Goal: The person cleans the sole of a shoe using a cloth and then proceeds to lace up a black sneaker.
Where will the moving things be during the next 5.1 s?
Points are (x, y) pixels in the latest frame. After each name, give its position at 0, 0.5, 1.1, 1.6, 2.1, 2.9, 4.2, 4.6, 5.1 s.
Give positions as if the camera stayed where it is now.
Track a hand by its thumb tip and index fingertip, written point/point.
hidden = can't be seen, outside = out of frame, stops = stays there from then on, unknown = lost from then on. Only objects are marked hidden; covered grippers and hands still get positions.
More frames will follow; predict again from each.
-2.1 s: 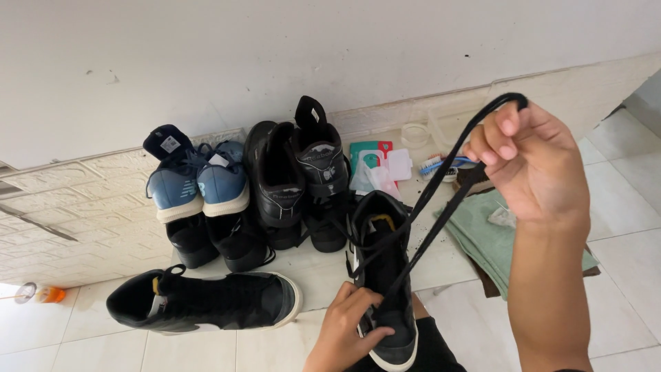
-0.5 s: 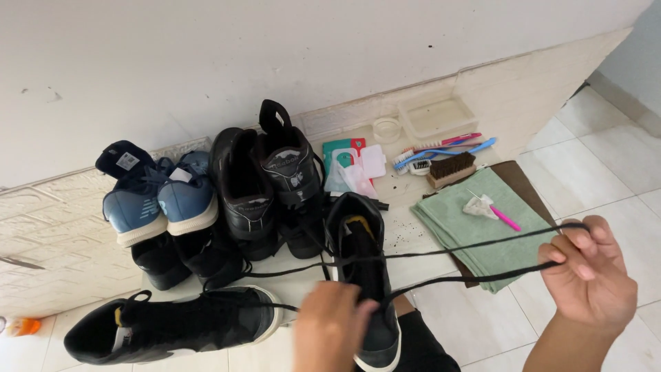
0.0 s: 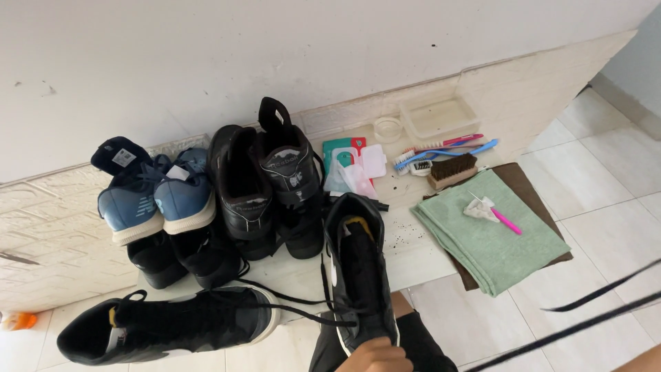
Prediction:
black shoelace: hidden hidden (327, 302) (329, 302) (329, 300) (330, 297) (459, 262) (432, 259) (436, 240)
left hand: (422, 369)/outside (392, 364)/outside (384, 319)/(386, 308) (386, 319)/(389, 313) (388, 319)/(390, 316) (375, 312)/(385, 322) (406, 355)/(385, 290) (365, 291)/(364, 268) (369, 290)/(372, 270)

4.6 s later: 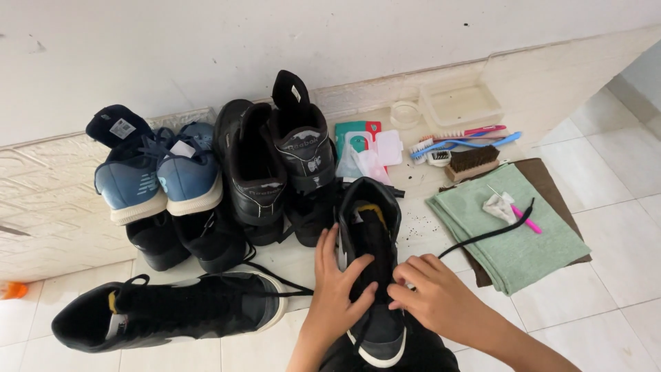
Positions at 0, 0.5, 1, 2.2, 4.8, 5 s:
black high-top sneaker with white sole: (373, 269) (376, 263) (377, 263) (376, 254) (386, 252) (388, 259)
black shoelace: (444, 254) (451, 235) (441, 234) (436, 225) (439, 234) (452, 238)
left hand: (373, 283)/(373, 260) (376, 282)/(380, 262) (376, 278)/(381, 260) (357, 317)/(343, 306) (388, 318)/(386, 314) (386, 304)/(382, 294)
right hand: (392, 293)/(403, 295) (527, 155)/(516, 163) (392, 291)/(409, 269) (405, 278)/(421, 287) (467, 191)/(482, 207) (429, 273)/(449, 286)

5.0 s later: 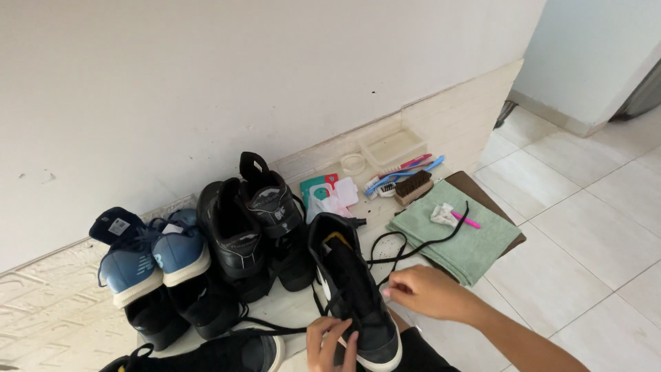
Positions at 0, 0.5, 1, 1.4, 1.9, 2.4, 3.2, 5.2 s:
black shoelace: (396, 258) (404, 249) (403, 247) (395, 249) (387, 256) (383, 258) (371, 261) hidden
left hand: (358, 331)/(354, 323) (367, 336)/(353, 323) (358, 334)/(349, 327) (354, 329)/(334, 319) (351, 330)/(346, 336) (336, 331)/(336, 338) (333, 331)/(332, 337) (343, 335)/(335, 330)
right hand: (385, 292)/(404, 300) (373, 299)/(381, 303) (374, 284)/(382, 293) (372, 288)/(381, 296) (356, 323)/(363, 326) (379, 324)/(385, 335) (390, 339)/(405, 340) unknown

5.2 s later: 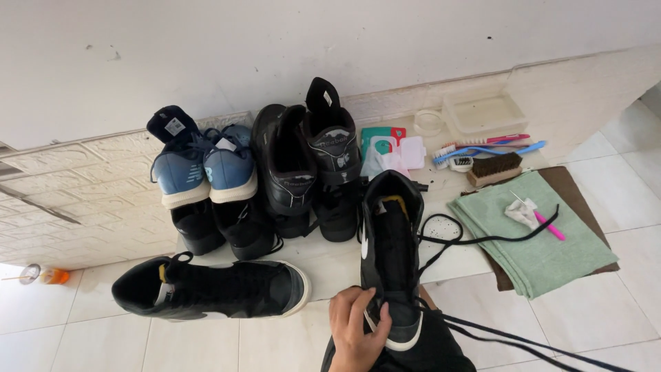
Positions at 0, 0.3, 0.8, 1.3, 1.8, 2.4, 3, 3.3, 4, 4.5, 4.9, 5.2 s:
black shoelace: hidden (453, 243) (452, 244) (450, 245) (451, 242) (451, 244) (451, 245) (453, 246) (465, 247) (474, 247) (454, 241) (472, 223)
left hand: (383, 300)/(377, 293) (389, 300)/(398, 305) (393, 302)/(388, 284) (411, 317)/(390, 291) (366, 301)/(368, 301) (376, 307)/(379, 319) (364, 314)/(378, 326) (379, 303)/(391, 292) (395, 314)/(390, 295) (397, 313)/(390, 293) (399, 313)/(391, 294) (407, 347)/(398, 285)

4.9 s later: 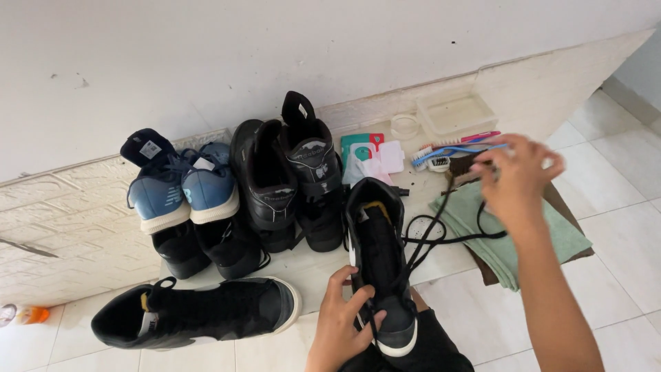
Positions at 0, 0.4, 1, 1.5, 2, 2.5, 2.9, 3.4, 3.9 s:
black shoelace: (431, 236) (443, 216) (441, 219) (424, 240) (438, 231) stops
left hand: (382, 310)/(373, 292) (392, 342)/(379, 283) (408, 331)/(380, 287) (406, 326)/(385, 290) (384, 305)/(385, 306) (393, 318)/(378, 313) (372, 312)/(365, 308) (377, 312)/(369, 302) (390, 308)/(373, 285)
right hand: (480, 174)/(477, 168) (395, 276)/(391, 254) (393, 257)/(400, 273) (406, 195)/(414, 196) (384, 280)/(388, 276) (380, 289)/(381, 299) (374, 295)/(381, 299) (383, 256)/(376, 266) (385, 282)/(395, 280)

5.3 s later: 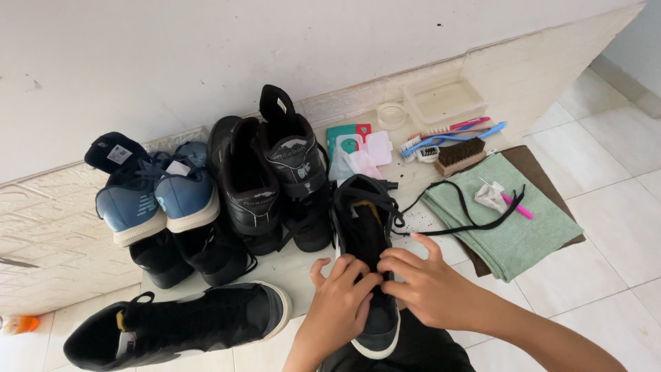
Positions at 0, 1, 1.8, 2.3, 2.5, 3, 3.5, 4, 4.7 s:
left hand: (363, 290)/(376, 285) (365, 280)/(360, 287) (347, 297)/(347, 308) (347, 295)/(354, 296) (352, 293)/(352, 292) (351, 300)/(353, 305) (359, 303)/(357, 309) (356, 288)/(358, 302) (369, 297)/(372, 306)
right hand: (402, 286)/(393, 291) (380, 304)/(389, 296) (386, 297)/(388, 296) (384, 291)/(371, 292) (370, 283)/(362, 294) (381, 295)/(379, 301) (373, 293)/(389, 283) (372, 295)/(386, 296) (399, 284)/(396, 292)

